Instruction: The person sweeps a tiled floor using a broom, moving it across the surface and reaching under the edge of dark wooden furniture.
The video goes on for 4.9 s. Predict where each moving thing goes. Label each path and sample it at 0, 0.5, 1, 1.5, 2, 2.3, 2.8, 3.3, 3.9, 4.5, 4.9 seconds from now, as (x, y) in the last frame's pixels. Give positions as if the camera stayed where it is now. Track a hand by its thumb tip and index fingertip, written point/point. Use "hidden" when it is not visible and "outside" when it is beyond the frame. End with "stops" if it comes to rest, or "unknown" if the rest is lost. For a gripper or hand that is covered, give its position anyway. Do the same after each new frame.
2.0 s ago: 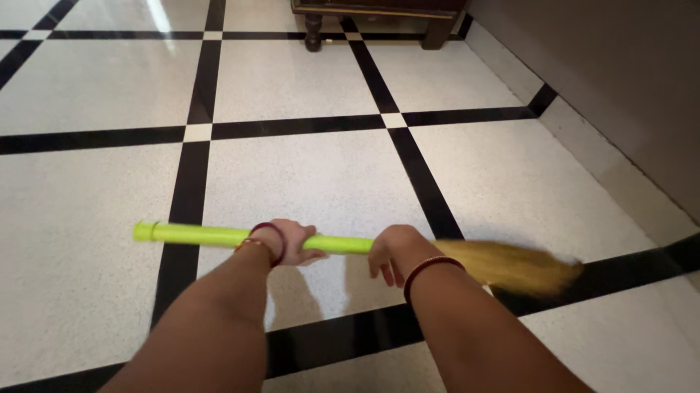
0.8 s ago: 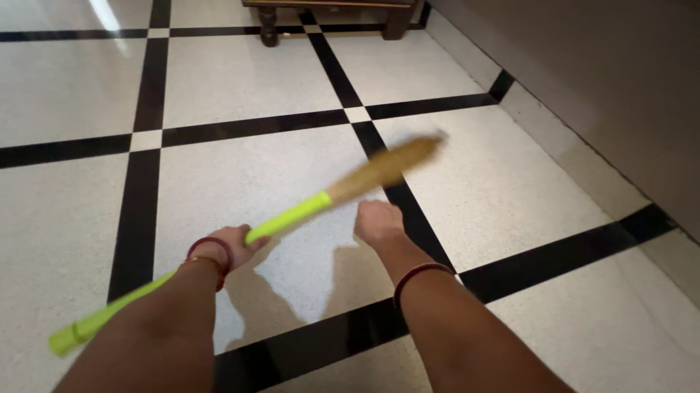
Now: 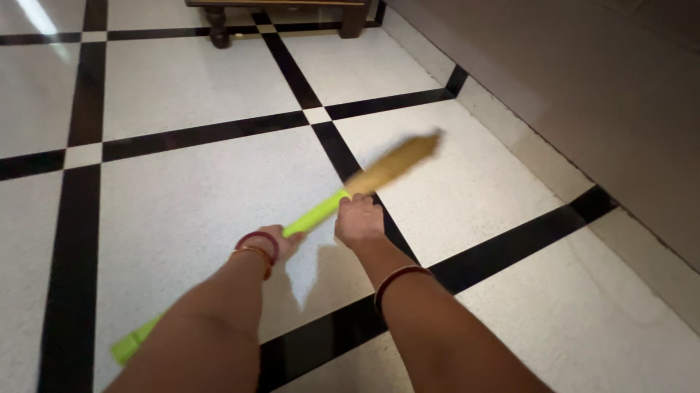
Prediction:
grass broom with lime green handle: (315, 216) (215, 182) (323, 213) (377, 204) (320, 179) (308, 169) (399, 225) (329, 182) (351, 175) (442, 221) (416, 216)
left hand: (303, 235)/(282, 240) (213, 209)/(195, 230) (297, 234)/(285, 219) (363, 219)/(345, 210) (310, 205)/(289, 211) (306, 195)/(286, 205) (373, 236)/(366, 219) (315, 208)/(294, 224) (333, 188)/(304, 184) (423, 228)/(403, 217) (399, 222)/(378, 217)
right hand: (345, 216)/(349, 207) (352, 223)/(357, 215) (357, 243)/(359, 240) (370, 269)/(376, 268) (377, 255)/(378, 253) (379, 256)/(381, 255) (390, 253)/(390, 249) (385, 262)/(385, 258) (327, 226)/(329, 221) (437, 255)/(435, 250) (458, 253)/(455, 252)

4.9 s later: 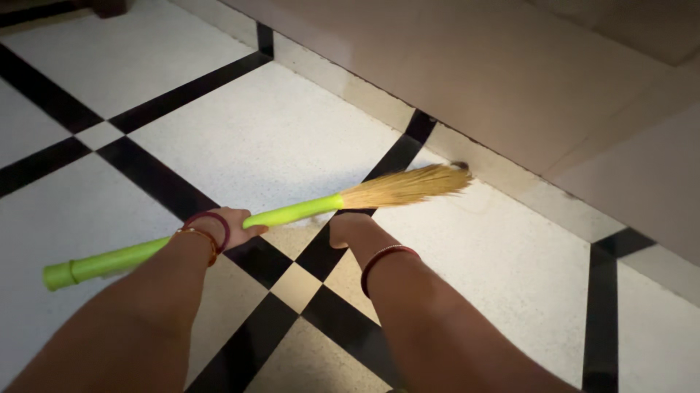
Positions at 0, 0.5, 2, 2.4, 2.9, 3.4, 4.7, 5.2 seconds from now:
grass broom with lime green handle: (287, 215) (267, 205) (221, 182) (216, 203) (185, 196) (208, 176) (111, 237) (231, 151)
left hand: (266, 230)/(246, 230) (249, 222)/(225, 223) (214, 213)/(203, 236) (202, 233)/(187, 241) (188, 222)/(184, 244) (237, 191)/(242, 206) (128, 264)/(113, 268) (133, 286)/(116, 285)
right hand: (341, 238)/(341, 235) (333, 232)/(329, 228) (301, 232)/(303, 228) (282, 257)/(283, 249) (239, 258)/(245, 252) (190, 243)/(192, 248) (172, 279)/(166, 254) (238, 203)/(255, 183)

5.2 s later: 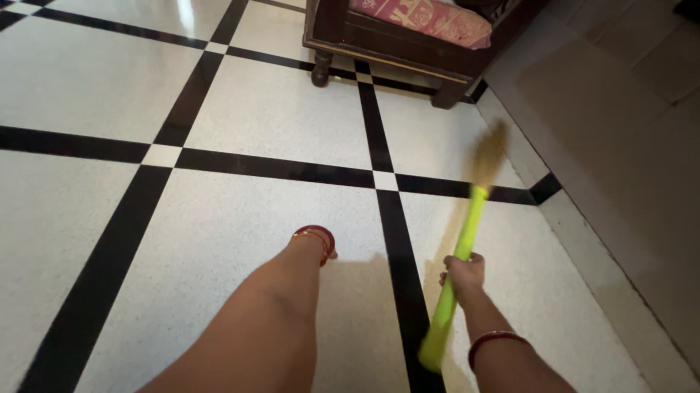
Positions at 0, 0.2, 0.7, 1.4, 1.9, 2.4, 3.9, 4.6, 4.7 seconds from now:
grass broom with lime green handle: (471, 222) (467, 234) (358, 191) (350, 181) (370, 199) (272, 175) (229, 142) (267, 215) (256, 199)
left hand: (340, 257)/(326, 246) (330, 265)/(317, 252) (305, 266)/(294, 250) (281, 219)/(270, 199) (282, 239)/(274, 216) (304, 205)/(286, 188) (145, 246)/(141, 228) (179, 189)/(168, 173) (178, 193)/(167, 178)
right hand: (447, 261)/(465, 256) (440, 257)/(444, 258) (358, 235)/(366, 219) (356, 224)/(366, 214) (365, 242)/(384, 244) (295, 225)/(303, 216) (249, 180)/(262, 183) (329, 216)/(329, 200) (316, 209)/(321, 196)

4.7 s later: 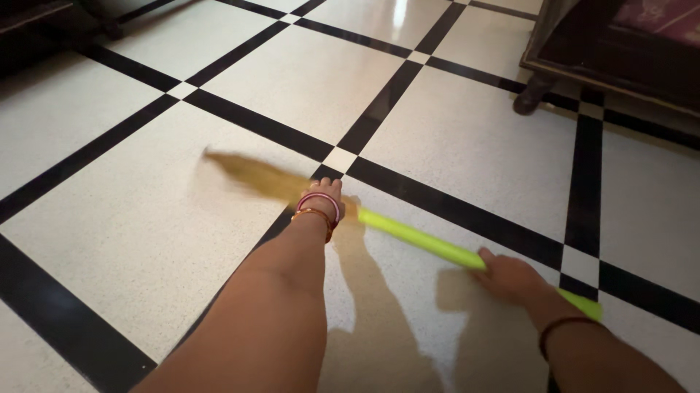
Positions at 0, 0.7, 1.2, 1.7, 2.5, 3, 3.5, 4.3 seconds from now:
grass broom with lime green handle: (407, 234) (380, 173) (303, 173) (377, 123) (246, 130) (297, 114) (309, 112) (150, 188)
left hand: (339, 206)/(335, 188) (331, 191)/(328, 176) (353, 177)/(353, 159) (348, 192)/(345, 164) (249, 176)/(247, 161) (260, 189)/(259, 167) (246, 175)/(247, 163) (229, 169)/(227, 151)
right hand: (473, 273)/(483, 258) (417, 213)/(435, 205) (356, 207)/(372, 201) (384, 153)/(401, 170) (281, 154)/(300, 153) (317, 146)/(335, 157) (326, 142)/(345, 151) (226, 193)/(239, 190)

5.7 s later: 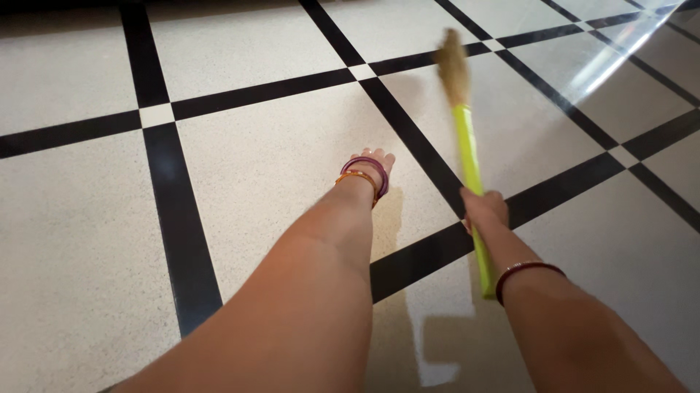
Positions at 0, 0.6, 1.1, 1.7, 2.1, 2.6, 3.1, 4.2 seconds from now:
grass broom with lime green handle: (467, 148) (384, 134) (482, 160) (410, 146) (332, 161) (456, 165) (459, 158) (401, 151)
left hand: (379, 184)/(388, 164) (376, 186)/(383, 160) (376, 190)/(383, 168) (375, 185)/(383, 163) (370, 185)/(377, 166) (357, 193)/(363, 175) (359, 187)/(365, 171) (337, 199)/(349, 175)
right hand: (463, 191)/(471, 208) (402, 174)/(414, 185) (475, 196)/(479, 211) (428, 193)/(446, 196) (390, 208)/(408, 200) (465, 205)/(475, 222) (468, 201)/(478, 220) (416, 191)/(433, 201)

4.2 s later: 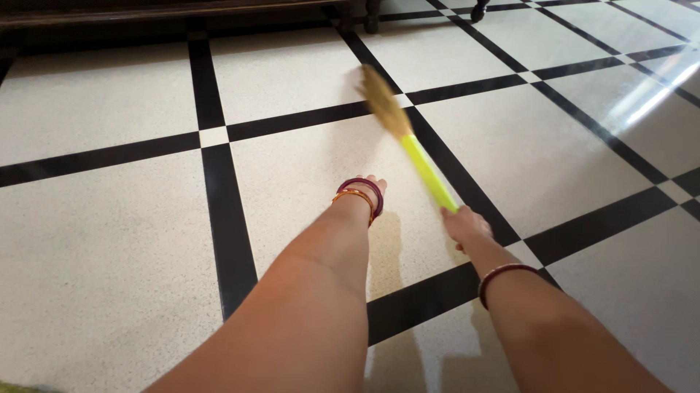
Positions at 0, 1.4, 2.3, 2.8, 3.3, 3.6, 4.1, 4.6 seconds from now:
grass broom with lime green handle: (427, 171) (467, 208) (464, 202) (550, 255) (643, 274) (533, 216) (525, 209) (649, 266)
left hand: (365, 214)/(377, 192) (420, 237)/(413, 239) (456, 217)/(433, 223) (507, 257)/(502, 251) (553, 275)/(560, 265) (512, 243)/(512, 236) (489, 246)/(485, 242) (516, 271)/(512, 262)
right hand: (441, 210)/(458, 220) (496, 251)/(513, 257) (480, 243)/(491, 252) (586, 313)/(599, 329) (644, 327)/(653, 355) (564, 268)/(576, 284) (537, 253)/(549, 268) (630, 305)/(631, 334)

